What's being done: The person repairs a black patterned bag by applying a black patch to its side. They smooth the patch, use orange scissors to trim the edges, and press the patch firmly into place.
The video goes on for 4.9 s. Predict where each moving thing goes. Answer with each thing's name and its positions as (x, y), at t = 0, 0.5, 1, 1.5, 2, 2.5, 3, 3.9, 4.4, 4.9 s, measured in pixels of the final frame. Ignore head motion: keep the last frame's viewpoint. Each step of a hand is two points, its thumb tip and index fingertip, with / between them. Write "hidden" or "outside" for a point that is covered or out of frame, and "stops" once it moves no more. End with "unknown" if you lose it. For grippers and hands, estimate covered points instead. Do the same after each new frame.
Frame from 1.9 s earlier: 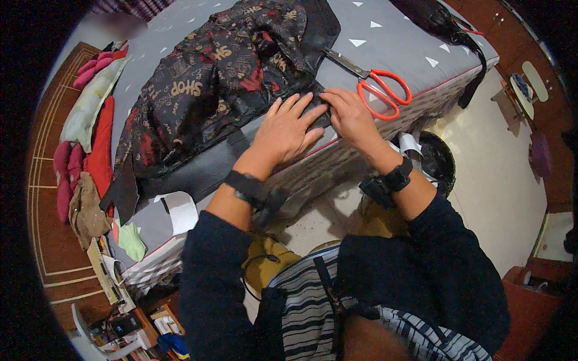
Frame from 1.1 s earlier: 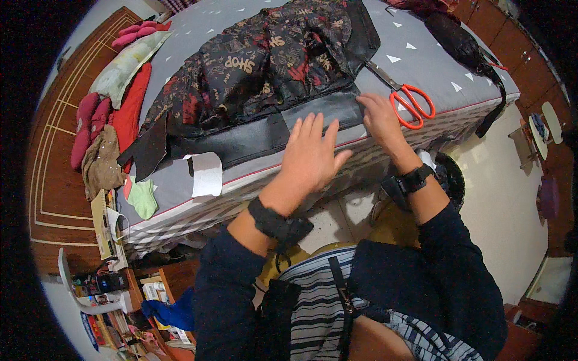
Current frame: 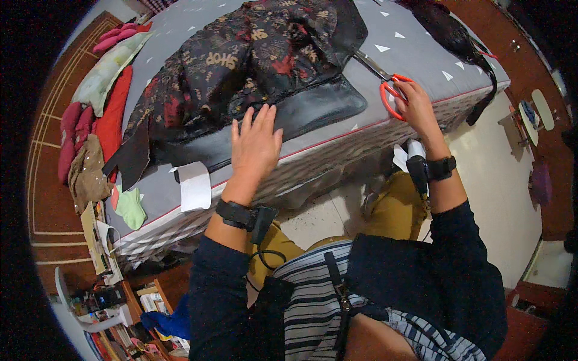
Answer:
orange-handled scissors: (388, 81) (395, 116) (375, 166) (366, 165) (358, 167) (413, 146) (414, 134) (384, 111) (376, 99) (373, 97)
black leather jacket with patterned lining: (250, 74) (261, 71) (266, 70) (269, 70) (266, 70) stops
left hand: (277, 132)/(270, 107) (325, 125)/(328, 109) (332, 125)/(332, 118) (330, 125)/(329, 119) (330, 126)/(328, 120) (335, 141)/(340, 136) (322, 113)/(331, 120) (305, 119)/(321, 132) stops
right hand: (397, 96)/(396, 79) (397, 131)/(398, 108) (402, 158)/(360, 169) (389, 158)/(351, 168) (382, 161)/(343, 168) (425, 160)/(396, 146) (402, 154)/(408, 122) (387, 116)/(380, 100) (379, 97)/(372, 87) (380, 91)/(369, 84)

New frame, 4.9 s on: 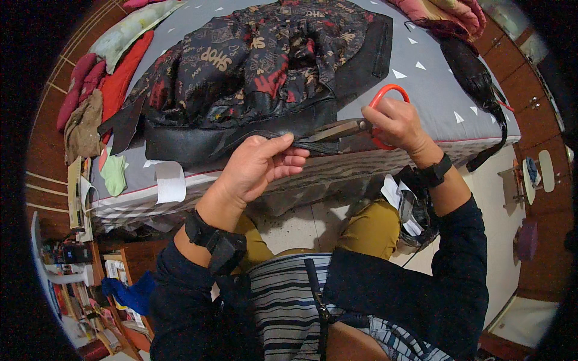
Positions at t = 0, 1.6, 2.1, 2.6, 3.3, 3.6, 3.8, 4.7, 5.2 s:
orange-handled scissors: (367, 125) (385, 176) (377, 170) (364, 167) (374, 152) (378, 143) (384, 134) (395, 100) (376, 168)
left hand: (286, 133)/(300, 147) (306, 116)/(310, 110) (311, 127)/(316, 113) (308, 128)/(317, 114) (309, 129)/(316, 114) (310, 130)/(315, 115) (310, 131)/(316, 114) (307, 131)/(315, 111) (288, 157)/(299, 153)
right hand: (377, 120)/(367, 110) (372, 180)/(378, 163) (355, 182)/(375, 156) (343, 180)/(368, 152) (357, 171)/(375, 143) (362, 162)/(377, 135) (371, 153)/(382, 125) (396, 108)/(401, 90) (361, 180)/(371, 155)

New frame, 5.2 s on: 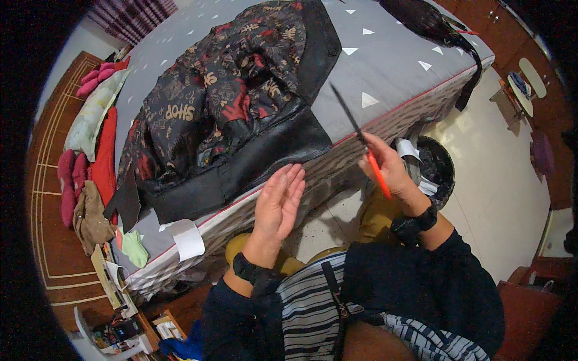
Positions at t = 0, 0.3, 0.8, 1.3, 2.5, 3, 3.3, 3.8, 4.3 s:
orange-handled scissors: (367, 148) (367, 149) (364, 155) (349, 151) (352, 148) (350, 148) stops
left hand: (280, 174)/(290, 164) (270, 158)/(294, 155) (283, 144)/(290, 132) (289, 155)/(296, 139) (294, 154)/(298, 139) stops
right hand: (357, 165)/(357, 137) (354, 182)/(357, 138) (348, 175)/(359, 139) (337, 174)/(349, 142) (340, 172)/(353, 140) (337, 171)/(349, 140) (338, 172)/(349, 141) stops

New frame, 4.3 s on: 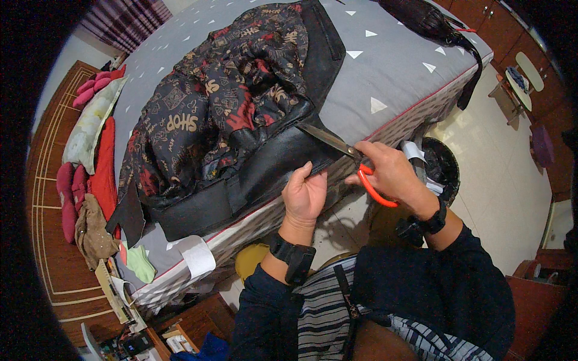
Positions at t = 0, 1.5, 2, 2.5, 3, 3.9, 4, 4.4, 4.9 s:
orange-handled scissors: (360, 159) (369, 124) (368, 122) (376, 117) (387, 80) (381, 81) stops
black leather jacket with patterned lining: (225, 116) (226, 117) (227, 117) (227, 117) (235, 113) (232, 126) (233, 128) (226, 128) (228, 134)
left hand: (304, 164)/(309, 149) (306, 165)/(310, 149) (305, 165)/(308, 148) (306, 166)/(309, 149) (314, 181)/(323, 168) (297, 175)/(285, 146) (291, 181)/(279, 152) (284, 185)/(276, 158) (287, 180)/(278, 155)
right hand: (351, 183)/(358, 148) (370, 151)/(364, 120) (369, 147)/(364, 120) (375, 146)/(366, 110) (393, 88)/(387, 70) (321, 147)/(306, 135) (320, 146)/(305, 134) (327, 140)/(316, 127) (320, 161)/(306, 138)

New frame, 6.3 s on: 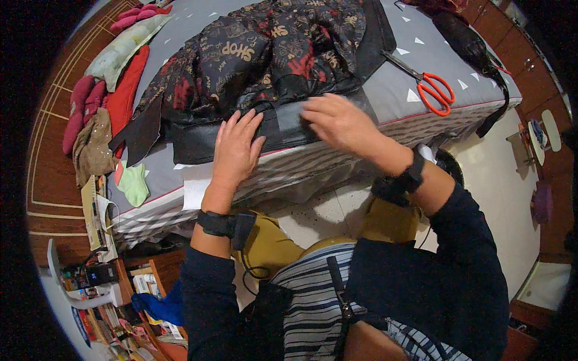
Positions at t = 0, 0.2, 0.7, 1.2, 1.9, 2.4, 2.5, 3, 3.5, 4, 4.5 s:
black leather jacket with patterned lining: (273, 74) (276, 75) (276, 74) (276, 71) (275, 70) (276, 67) (274, 68) (279, 65) stops
left hand: (260, 137)/(255, 112) (260, 136)/(253, 111) (264, 138)/(254, 110) (265, 138)/(253, 110) (283, 139)/(283, 110) (281, 141)/(283, 109) stops
right hand: (311, 130)/(303, 113) (288, 134)/(276, 113) (298, 136)/(287, 109) (346, 129)/(341, 101) (344, 130)/(337, 102) (346, 134)/(337, 101) (346, 134)/(337, 102) (358, 133)/(355, 98) (346, 128)/(343, 100) (351, 135)/(355, 105) (330, 129)/(340, 98)

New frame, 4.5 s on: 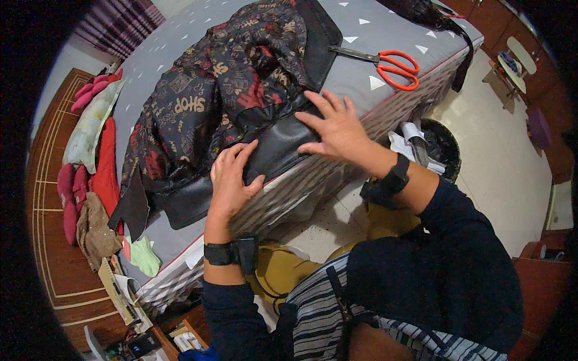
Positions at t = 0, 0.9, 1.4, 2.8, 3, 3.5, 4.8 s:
white backing paper strip: (194, 257) (194, 257) (184, 267) hidden hidden hidden hidden
black leather patch sheet with cut-out notch: (135, 205) (135, 205) (135, 205) (180, 154) (241, 142) (256, 143) (291, 189)
left hand: (259, 178)/(254, 143) (244, 166)/(243, 145) (220, 146)/(223, 132) (161, 199)/(155, 191) (263, 191)/(261, 179) (198, 184)/(188, 175) (197, 222)/(191, 207)
right hand: (303, 146)/(302, 113) (298, 178)/(297, 164) (229, 250)/(219, 244) (395, 102)/(384, 105) (306, 127)/(297, 136) (300, 136)/(298, 141) (331, 153)/(329, 151)

